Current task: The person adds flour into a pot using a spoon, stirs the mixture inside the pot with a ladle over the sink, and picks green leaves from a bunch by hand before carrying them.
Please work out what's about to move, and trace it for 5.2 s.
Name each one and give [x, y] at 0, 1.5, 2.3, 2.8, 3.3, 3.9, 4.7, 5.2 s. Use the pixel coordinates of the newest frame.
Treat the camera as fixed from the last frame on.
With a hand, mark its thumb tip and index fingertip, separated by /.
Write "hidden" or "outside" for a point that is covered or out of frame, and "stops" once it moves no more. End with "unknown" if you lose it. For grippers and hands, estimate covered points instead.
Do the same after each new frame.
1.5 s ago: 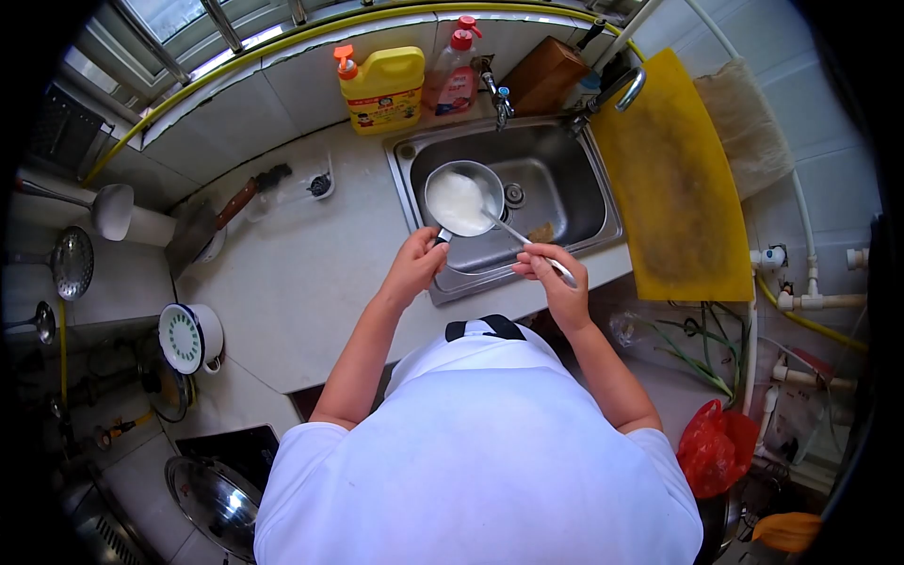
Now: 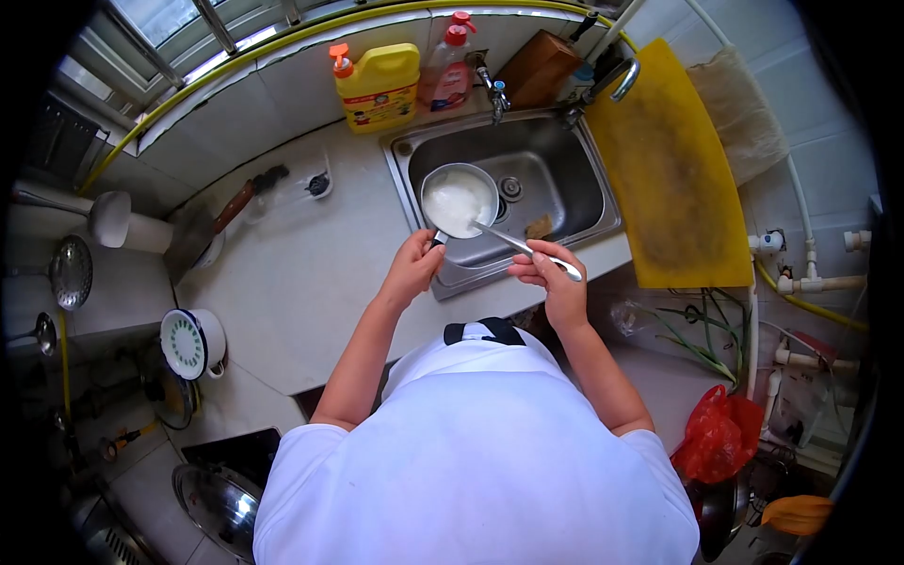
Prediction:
small steel pot with black handle: [459, 201] [325, 405] outside outside outside outside stops
metal ladle: [520, 246] [367, 408] outside outside outside outside outside outside
left hand: [443, 247]/[445, 241] [360, 443]/[359, 435] outside/[407, 564] outside outside outside stops
right hand: [539, 256]/[528, 245] [384, 405]/[377, 399] outside outside outside outside outside outside

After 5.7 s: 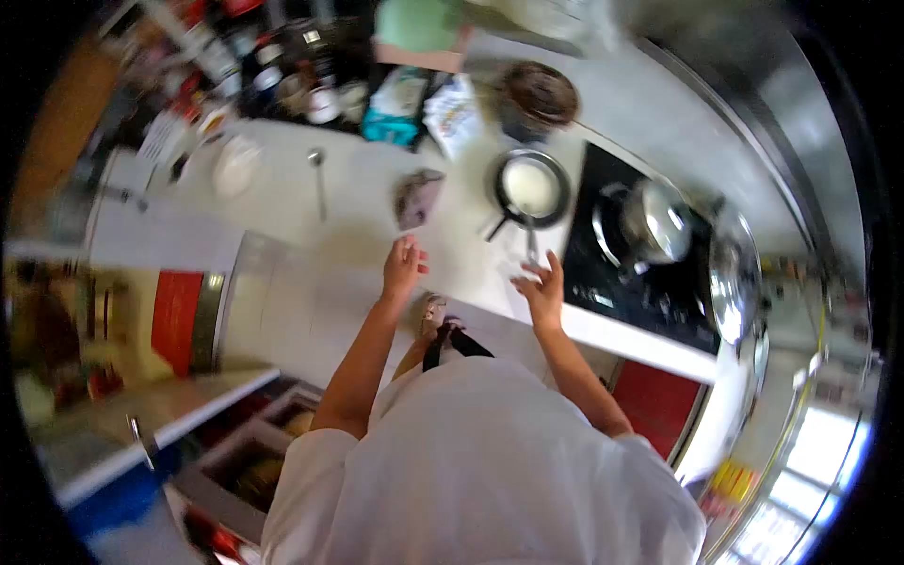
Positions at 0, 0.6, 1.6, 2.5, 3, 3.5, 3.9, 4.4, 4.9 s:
left hand: [416, 243]/[417, 243] [311, 337]/[321, 349] [156, 346]/[157, 349] [104, 356]/[103, 361] [101, 378]/[101, 380] [122, 410]/[122, 410] [99, 427]/[99, 429] [113, 438]/[115, 439] [87, 412]/[86, 414]
right hand: [519, 283]/[547, 254] [353, 316]/[349, 306] [133, 296]/[135, 298] [85, 328]/[86, 329] [71, 338]/[72, 341] [63, 367]/[64, 368] [58, 376]/[58, 377] stops

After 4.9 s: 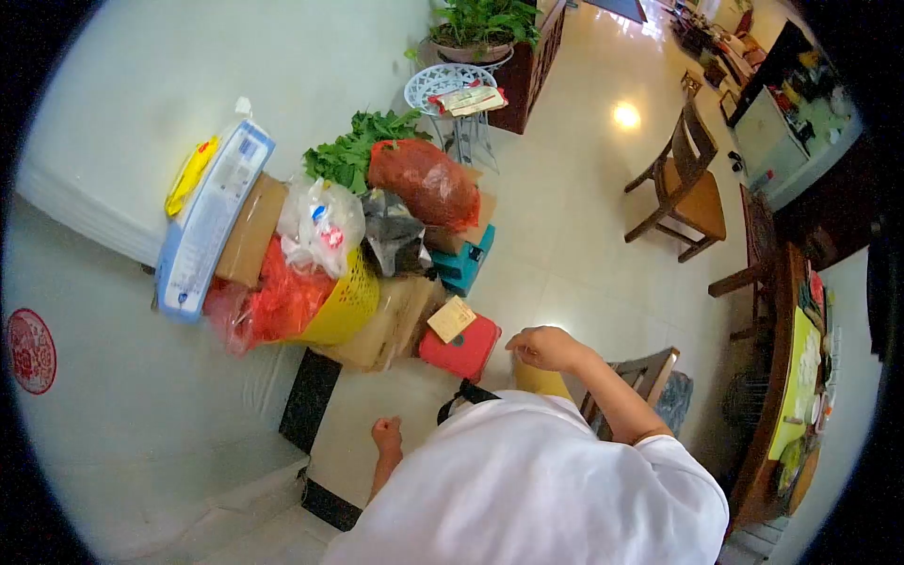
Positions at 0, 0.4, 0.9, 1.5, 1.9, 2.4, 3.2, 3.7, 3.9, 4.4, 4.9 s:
red plastic bag of leafy greens: [403, 167] [403, 167] [403, 167] [398, 170] [390, 168] [391, 183] [364, 132] [383, 156] [378, 166] stops
left hand: [398, 419]/[391, 429] [461, 321]/[455, 332] [462, 189]/[452, 192] [387, 172]/[371, 195] [386, 170]/[372, 202] [391, 184]/[382, 197] [395, 153]/[384, 156] [409, 179]/[398, 185] [411, 183]/[400, 190] [413, 188]/[400, 195] [427, 206]/[412, 211]
right hand: [522, 352]/[512, 346] [552, 238]/[541, 237] [550, 179]/[541, 180] [458, 148]/[453, 147] [407, 139]/[418, 138] [404, 165]/[407, 163] [400, 123]/[391, 117] [408, 128]/[401, 133] [407, 137]/[401, 137] [411, 144]/[405, 142] [411, 148]/[404, 138]

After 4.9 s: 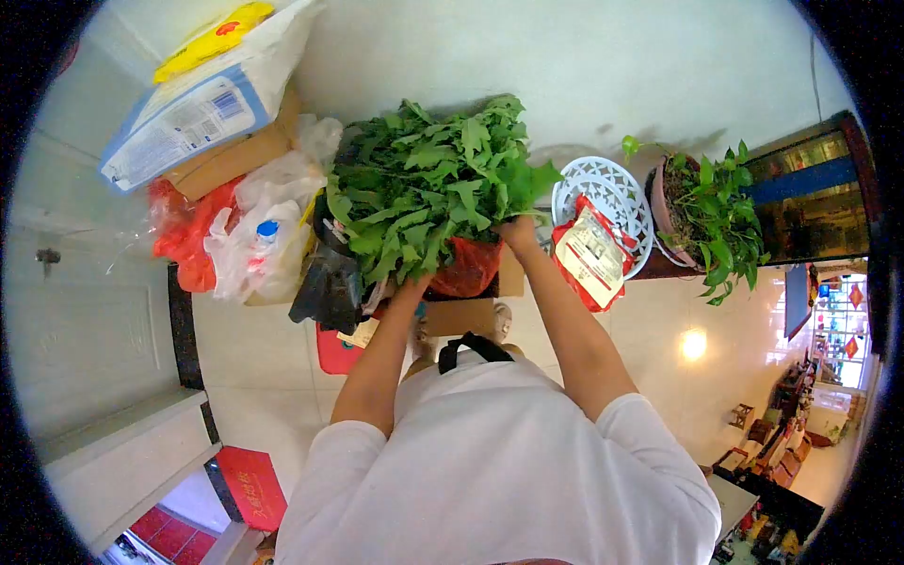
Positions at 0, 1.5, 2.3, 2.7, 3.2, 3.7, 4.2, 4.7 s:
handful of green leaves: hidden hidden [444, 214] [458, 239] [455, 253] [469, 265] [457, 227] [430, 226]
left hand: [436, 271]/[424, 255] [325, 275]/[320, 267] [382, 256]/[370, 238] [407, 224]/[400, 221] [421, 244]/[420, 241] [434, 270]/[431, 260] [432, 261]/[419, 230] [434, 269]/[432, 256]
right hand: [489, 223]/[502, 203] [387, 242]/[367, 208] [458, 230]/[457, 207] [462, 237]/[451, 219] [464, 272]/[449, 253] [470, 260]/[466, 253] [461, 216]/[451, 213] [432, 237]/[425, 232]

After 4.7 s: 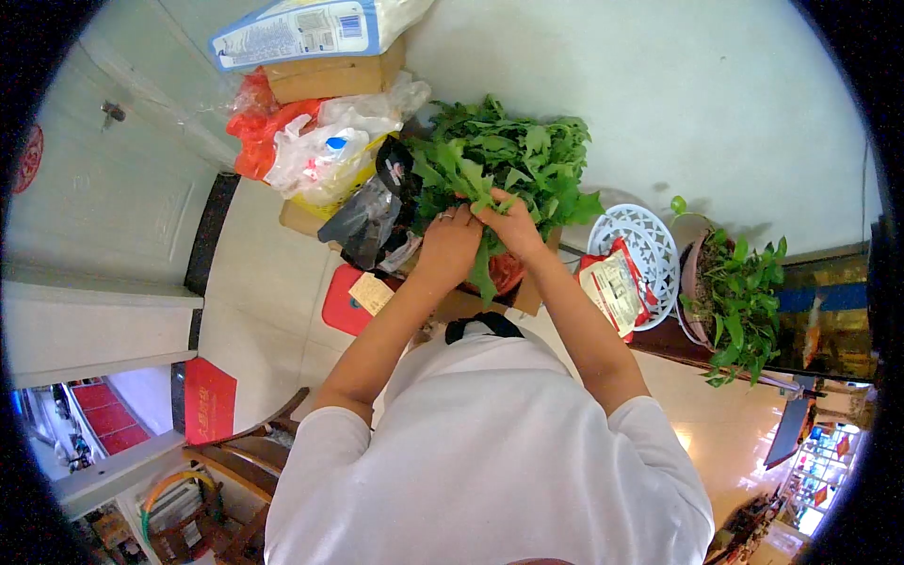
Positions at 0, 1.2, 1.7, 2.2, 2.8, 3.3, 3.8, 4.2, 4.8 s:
handful of green leaves: [477, 195] [482, 224] [475, 221] [422, 225] [415, 230] [409, 213] [417, 202] [434, 201] [478, 212]
left hand: [467, 236]/[469, 224] [418, 182]/[430, 193] [460, 250]/[446, 248] [438, 263]/[430, 259] [431, 257]/[424, 257] [427, 251]/[422, 244] [437, 205]/[445, 215] [485, 190]/[485, 191] [527, 261]/[515, 239]
right hand: [476, 204]/[471, 199] [497, 198]/[489, 199] [483, 180]/[474, 183] [462, 254]/[458, 231] [458, 260]/[451, 248] [446, 253]/[435, 231] [461, 252]/[451, 234] [539, 244]/[546, 235] [565, 210]/[564, 221]

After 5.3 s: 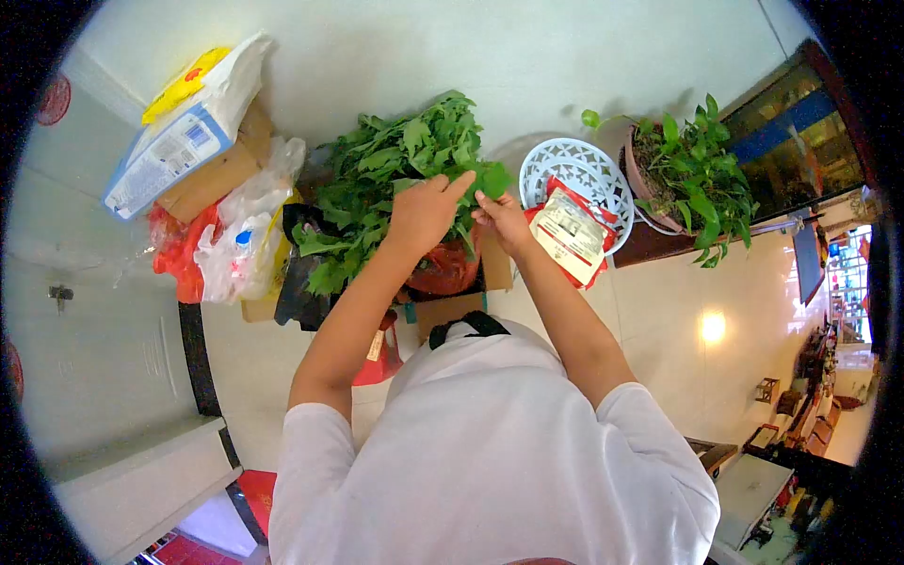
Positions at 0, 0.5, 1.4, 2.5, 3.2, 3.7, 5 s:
handful of green leaves: [417, 198] [436, 193] [429, 202] [396, 226] [361, 184] [395, 226] hidden
left hand: [454, 202]/[461, 182] [451, 215]/[453, 208] [423, 187]/[418, 186] [397, 213]/[400, 205] [369, 181]/[368, 168] [399, 207]/[392, 200] [405, 150]/[391, 136]
right hand: [479, 192]/[476, 193] [465, 223]/[461, 202] [478, 219]/[474, 204] [424, 206]/[412, 196] [413, 183]/[395, 165] [420, 194]/[409, 187] [435, 183]/[415, 169]

